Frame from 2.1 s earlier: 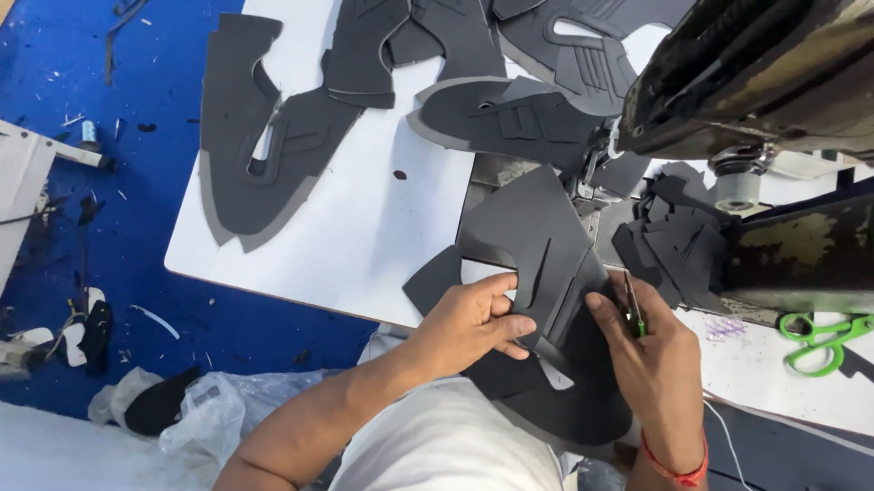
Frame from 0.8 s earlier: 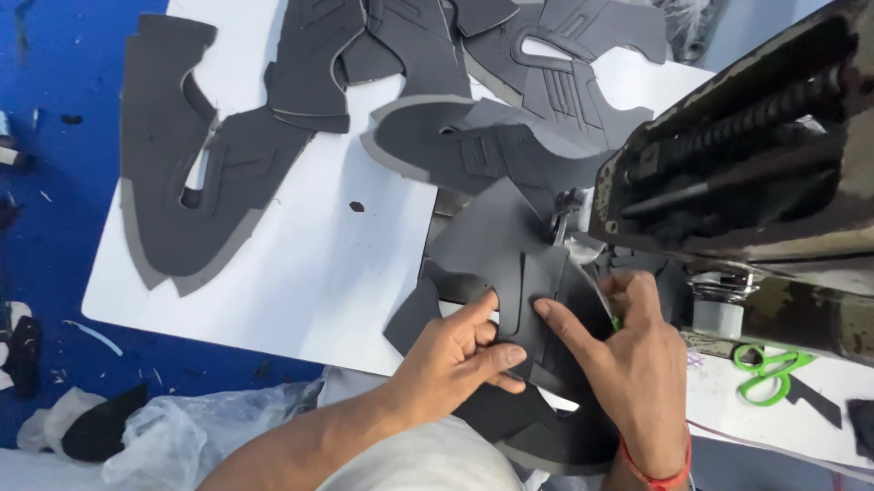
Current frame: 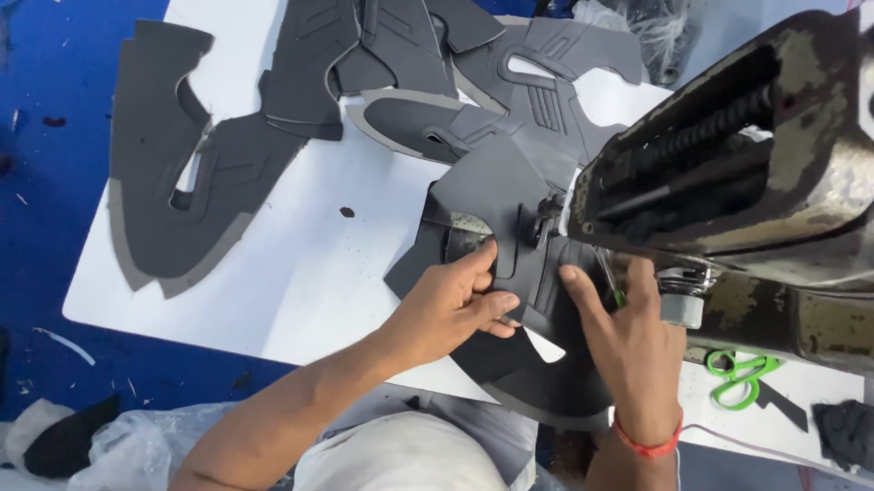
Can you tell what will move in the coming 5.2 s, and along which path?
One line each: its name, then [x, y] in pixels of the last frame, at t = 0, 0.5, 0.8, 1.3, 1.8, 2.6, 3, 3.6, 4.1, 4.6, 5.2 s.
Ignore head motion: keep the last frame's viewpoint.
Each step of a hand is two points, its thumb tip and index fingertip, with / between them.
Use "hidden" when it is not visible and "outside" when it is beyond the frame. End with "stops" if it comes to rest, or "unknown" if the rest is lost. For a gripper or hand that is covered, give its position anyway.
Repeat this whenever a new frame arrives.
black shoe upper with grey edge: [519, 284] [512, 267] [515, 243] [532, 237] [544, 230] [517, 231] [517, 231] [517, 231] [517, 231] [522, 207] [487, 211]
black shoe upper with grey edge: [437, 127] [437, 127] [437, 127] [437, 127] [437, 127] [399, 162] [372, 171] [273, 167] [385, 113] [350, 59] [350, 59]
green thread snips: [616, 289] [627, 276] hidden hidden hidden hidden [566, 308] [528, 289] [494, 273] [572, 309] [579, 307]
left hand: [509, 295]/[499, 243] [510, 267]/[506, 222] [512, 245]/[502, 221] [512, 211]/[490, 211] [514, 169]/[498, 144] [447, 281]/[475, 161] [468, 224]/[439, 178] [495, 222]/[458, 209] [546, 243]/[500, 201] [484, 200]/[477, 183] [473, 254]/[480, 226]
right hand: [564, 271]/[611, 265] [601, 270]/[577, 244] [605, 238]/[584, 213] [595, 210]/[621, 177] [601, 191]/[638, 153] [640, 311]/[636, 310] [558, 321]/[578, 315] [456, 266]/[479, 254] [458, 257]/[486, 248] [555, 286]/[538, 291] [555, 278]/[553, 268]

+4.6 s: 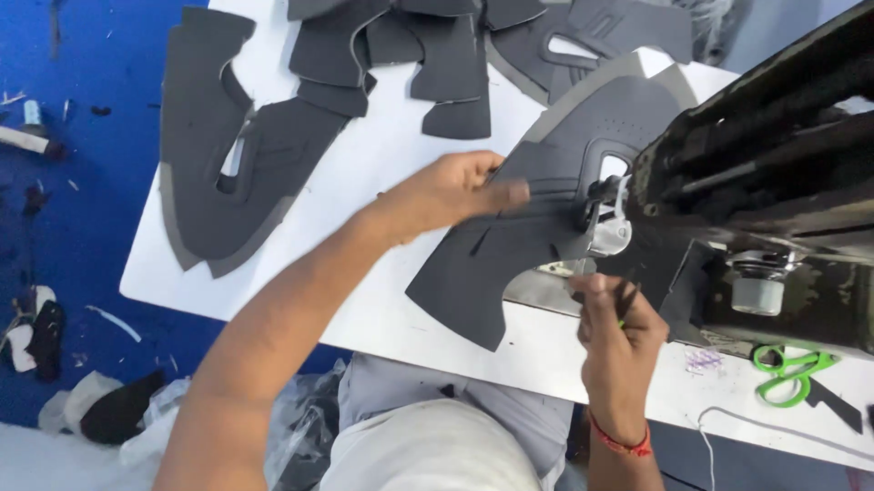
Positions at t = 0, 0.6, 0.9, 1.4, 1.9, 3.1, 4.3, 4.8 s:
black shoe upper with grey edge: [560, 198] [522, 202] [517, 201] [523, 203] [518, 261] [532, 204] [515, 88] [527, 168]
black shoe upper with grey edge: [235, 153] [235, 153] [235, 153] [235, 153] [235, 153] [235, 153] [235, 153] [256, 146]
green thread snips: [612, 303] [620, 301] [588, 325] [589, 316] [658, 252] [647, 316] [655, 298] [627, 364]
small black fabric strip: [635, 357] [635, 357] [635, 357] [635, 357] [635, 357] [635, 357] [635, 357] [578, 390]
left hand: [522, 191]/[512, 173] [510, 246]/[516, 218] [514, 257]/[516, 240] [508, 165]/[435, 89] [564, 273]/[548, 221] [543, 274]/[534, 203] [544, 167]/[545, 115] [315, 153]/[289, 103]
right hand: [594, 280]/[576, 284] [595, 271]/[592, 261] [569, 304]/[596, 275] [556, 289]/[581, 250] [608, 253]/[635, 221] [592, 298]/[622, 290] [639, 285]/[642, 285] [581, 419]/[588, 388]

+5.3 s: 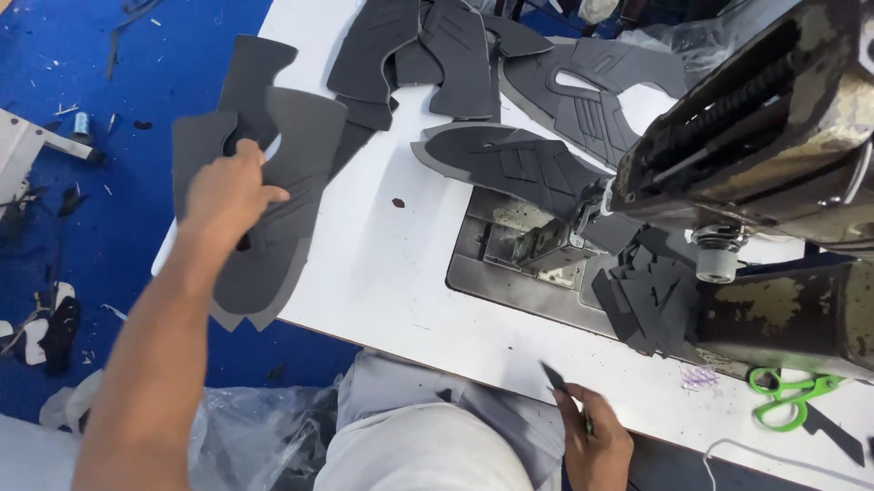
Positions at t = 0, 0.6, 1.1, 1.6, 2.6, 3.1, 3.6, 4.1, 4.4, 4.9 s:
black shoe upper with grey edge: [259, 211] [514, 365] [495, 379] [507, 373] [523, 357] [541, 348] [561, 312] [562, 279] [565, 272] [560, 253]
green thread snips: [587, 420] [643, 419] [586, 395] [575, 392] [606, 363] [625, 364] [633, 302] [633, 271] [636, 257] [644, 278]
small black fabric strip: [554, 378] [582, 393] [501, 371] [531, 367] [560, 333] [590, 324] hidden hidden hidden hidden
left hand: [285, 194]/[252, 160] [490, 338]/[469, 340] [508, 347]/[497, 365] [518, 375]/[508, 364] [510, 357]/[503, 351] [522, 353]/[497, 352] [552, 335]/[559, 286] [550, 307]/[549, 289] [553, 290]/[540, 284] [553, 274]/[549, 254]
right hand: [563, 396]/[576, 389] [593, 386]/[606, 378] [542, 368]/[565, 347] [541, 364]/[558, 343] [564, 349]/[587, 324] [583, 349]/[605, 325] [582, 290]/[632, 290] [577, 262]/[633, 258] [579, 244]/[632, 232] [598, 263]/[654, 258]

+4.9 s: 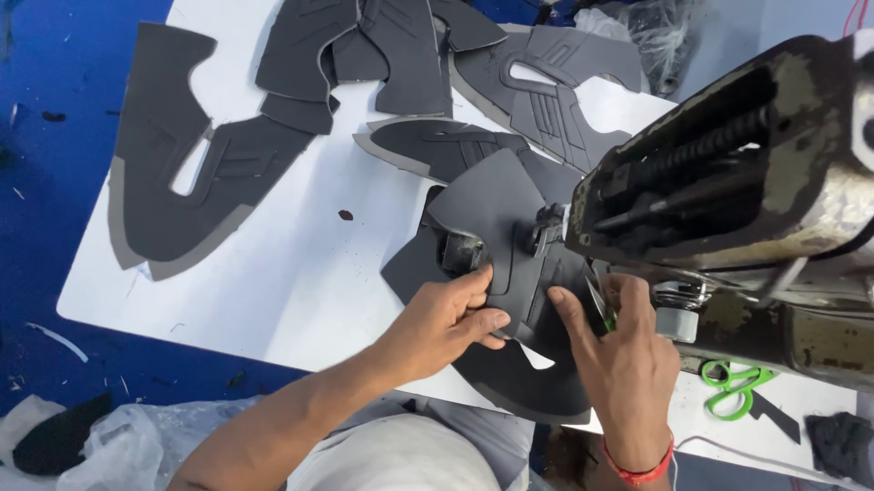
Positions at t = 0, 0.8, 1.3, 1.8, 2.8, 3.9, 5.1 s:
black shoe upper with grey edge: [457, 147] [457, 147] [457, 147] [457, 147] [243, 242] [254, 270] [449, 239]
black shoe upper with grey edge: [512, 293] [522, 269] [530, 251] [536, 260] [557, 244] [557, 244] [578, 286]
green thread snips: [604, 311] hidden hidden hidden [541, 384] [473, 377] [616, 371]
left hand: [507, 311]/[504, 286] [515, 266]/[490, 262] [519, 232]/[494, 234] [504, 218]/[493, 214] [352, 276]/[360, 258] [370, 281]/[346, 259] [536, 257]/[520, 205]
right hand: [556, 295]/[615, 287] [606, 260]/[583, 233] [591, 205]/[592, 175] [581, 207]/[577, 190] [521, 385]/[553, 361] [434, 370]/[473, 345] [589, 398]/[622, 385]

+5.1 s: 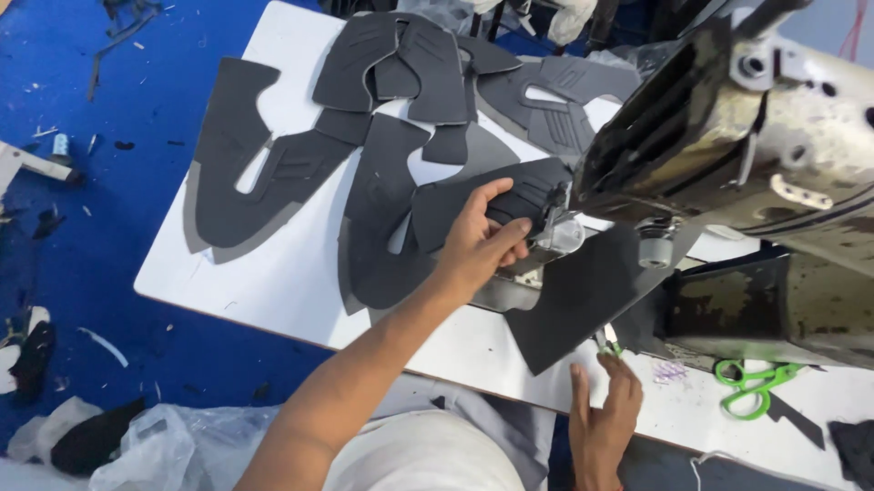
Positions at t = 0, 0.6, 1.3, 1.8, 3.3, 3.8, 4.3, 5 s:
black shoe upper with grey edge: [560, 245] [580, 303] [259, 269] [352, 194] [344, 189] stops
green thread snips: [608, 344] [609, 354] [611, 365] stops
left hand: [524, 223]/[511, 186] [515, 278]/[514, 219] [199, 239]/[135, 156] [379, 172]/[384, 140] [506, 352]/[488, 381] unknown
right hand: [583, 370]/[613, 355] [612, 377]/[601, 400] [494, 448]/[491, 428] [545, 355]/[541, 346] [597, 246]/[580, 252] [600, 231]/[600, 234] [606, 244]/[597, 245] [594, 249]/[579, 236]

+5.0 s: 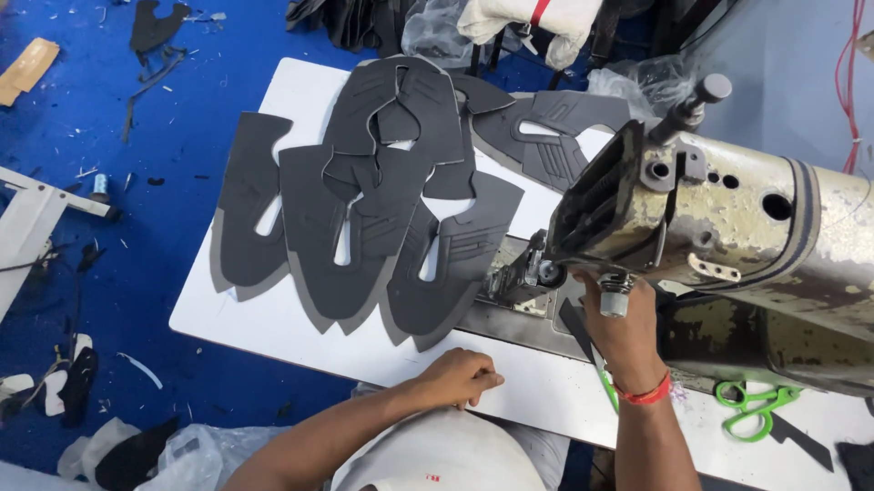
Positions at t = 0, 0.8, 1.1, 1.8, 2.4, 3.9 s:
left hand: [501, 378]/[487, 387] [501, 376]/[489, 385] [499, 376]/[489, 384] [547, 467]/[538, 452] [557, 474]/[540, 462] [588, 476]/[560, 468]
right hand: [591, 277]/[575, 265] [574, 271]/[568, 274] [563, 271]/[563, 257] [540, 344]/[550, 326] outside [845, 371]/[837, 369]

